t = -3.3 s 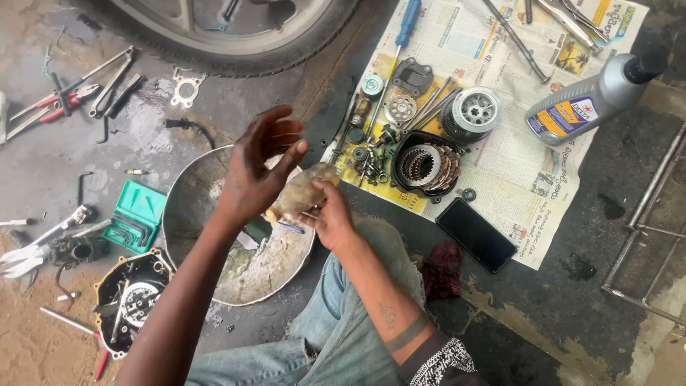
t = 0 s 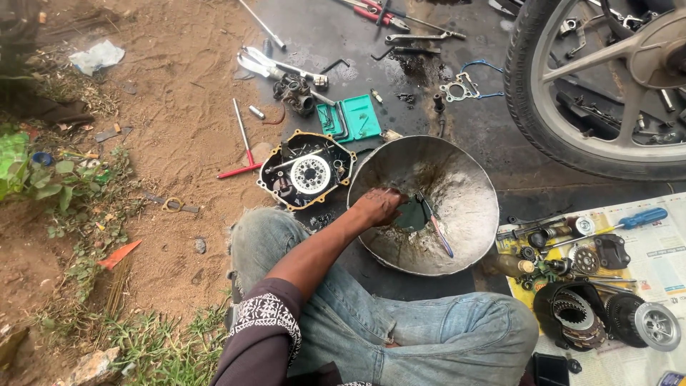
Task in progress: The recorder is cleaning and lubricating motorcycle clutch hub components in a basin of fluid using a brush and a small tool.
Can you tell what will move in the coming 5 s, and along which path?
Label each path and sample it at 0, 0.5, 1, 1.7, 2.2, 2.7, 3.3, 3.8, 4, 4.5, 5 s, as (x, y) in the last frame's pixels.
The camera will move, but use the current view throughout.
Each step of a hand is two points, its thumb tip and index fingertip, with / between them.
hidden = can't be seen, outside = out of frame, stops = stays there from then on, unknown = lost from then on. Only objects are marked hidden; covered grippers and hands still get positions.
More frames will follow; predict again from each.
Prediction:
grey motor oil bottle: hidden hidden (504, 231) (412, 194) (410, 201) (408, 197) (398, 187) (405, 195) (405, 196) (409, 201) (413, 192)
black oil bottle cap: hidden hidden (597, 237) (456, 184) (452, 197) (452, 192) (445, 180) (459, 199) (457, 203) (460, 215) (396, 298)
left hand: (399, 213)/(400, 201) (416, 206)/(413, 198) (439, 264)/(450, 178) (425, 231)/(426, 172) (416, 241)/(437, 185) (420, 239)/(428, 177) (422, 227)/(422, 170) (424, 241)/(426, 178) (426, 246)/(430, 183) (418, 250)/(430, 188) (419, 237)/(415, 176)

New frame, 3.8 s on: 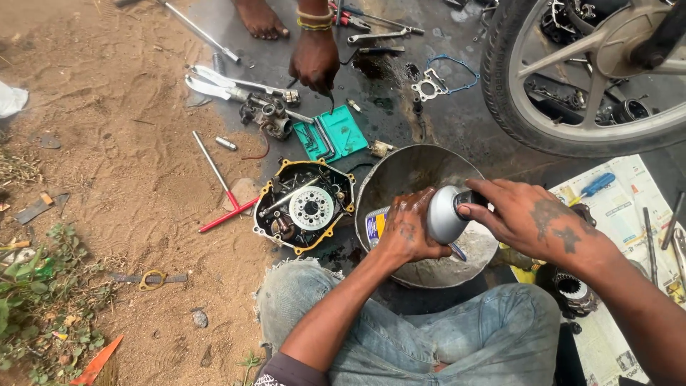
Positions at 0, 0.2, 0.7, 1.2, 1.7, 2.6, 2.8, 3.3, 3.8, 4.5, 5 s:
grey motor oil bottle: (429, 218) (429, 220) (433, 225) (422, 211) (462, 261) (559, 299) (569, 296) (546, 239) (524, 244) (507, 242) (507, 242)
black oil bottle cap: (471, 204) (470, 210) (467, 217) (407, 305) (390, 303) (362, 300) stops
small translucent plastic bottle: (514, 258) (514, 258) (514, 258) (514, 258) (514, 258) (532, 252) (551, 244) (416, 211) (417, 221) (463, 225) (443, 249)
small yellowish bottle cap: (528, 251) (528, 251) (528, 251) (528, 251) (528, 251) (532, 225) (533, 219) (401, 192) (414, 208) (451, 201) (427, 226)
left hand: (446, 253)/(430, 188) (447, 257)/(434, 191) (441, 263)/(435, 197) (436, 249)/(415, 186) (492, 291)/(477, 238) (520, 256)/(529, 252) (543, 238)/(549, 223) (416, 205)/(413, 187) (424, 219)/(424, 199) (470, 213)/(460, 194) (450, 232)/(450, 224)
right hand: (466, 215)/(463, 174) (473, 236)/(461, 204) (496, 234)/(471, 215) (418, 320)/(415, 294) (437, 285)/(474, 251) (538, 301)/(562, 291) (550, 293)/(573, 287) (520, 237)/(557, 238) (500, 243)/(543, 253) (424, 244)/(456, 195) (429, 270)/(416, 249)

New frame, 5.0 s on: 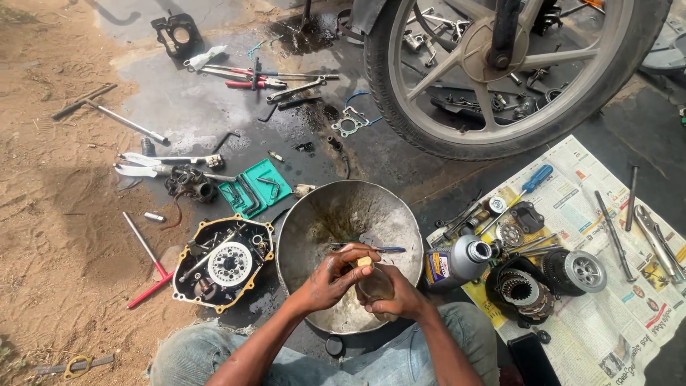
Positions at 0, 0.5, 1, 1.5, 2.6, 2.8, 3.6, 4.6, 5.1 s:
grey motor oil bottle: (458, 262) (458, 262) (458, 262) (458, 262) (458, 262) (458, 262) (458, 262) (481, 254) (506, 228)
small translucent plastic bottle: (374, 285) (372, 304) (360, 284) (366, 279) (368, 275) (366, 275) (372, 264) (344, 243) (344, 240)
small yellowish bottle cap: (364, 262) hidden hidden hidden (346, 263) (344, 261) (354, 269) hidden hidden
left hand: (370, 269)/(379, 258) (362, 277)/(355, 264) (347, 261)/(341, 266) (351, 258)/(339, 268) (361, 268)/(356, 250) (363, 261)/(346, 254) (359, 247)/(366, 248) (348, 233)/(337, 222) (360, 239)/(349, 224)
right hand: (372, 308)/(359, 287) (367, 319)/(354, 297) (366, 292)/(361, 262) (361, 285)/(363, 260) (361, 287)/(368, 257) (358, 281)/(367, 253) (361, 276)/(376, 242) (451, 246)/(498, 262) (470, 223)/(527, 221)

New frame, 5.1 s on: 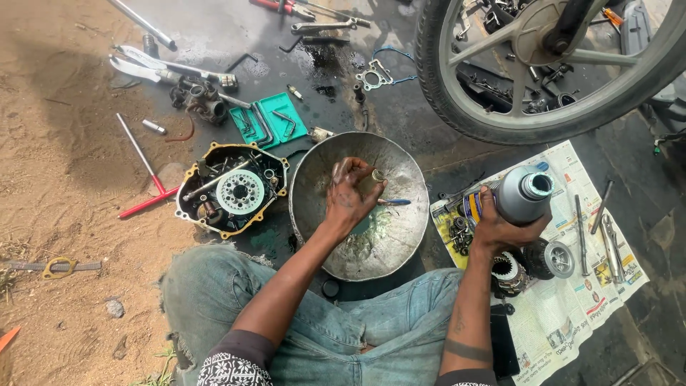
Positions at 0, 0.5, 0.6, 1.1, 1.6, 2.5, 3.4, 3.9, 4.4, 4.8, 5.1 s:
grey motor oil bottle: (514, 197) (440, 184) (442, 183) (451, 183) stops
small translucent plastic bottle: (368, 186) (376, 196) (377, 196) stops
left hand: (384, 187)/(373, 172) (392, 198)/(389, 180) (394, 199)/(390, 181) (398, 199)/(393, 180) (397, 200)/(391, 183) stops
right hand: (487, 188)/(538, 192) (415, 184)/(458, 169) (417, 183)/(458, 168) (420, 182)/(454, 172) (422, 182)/(448, 171) stops

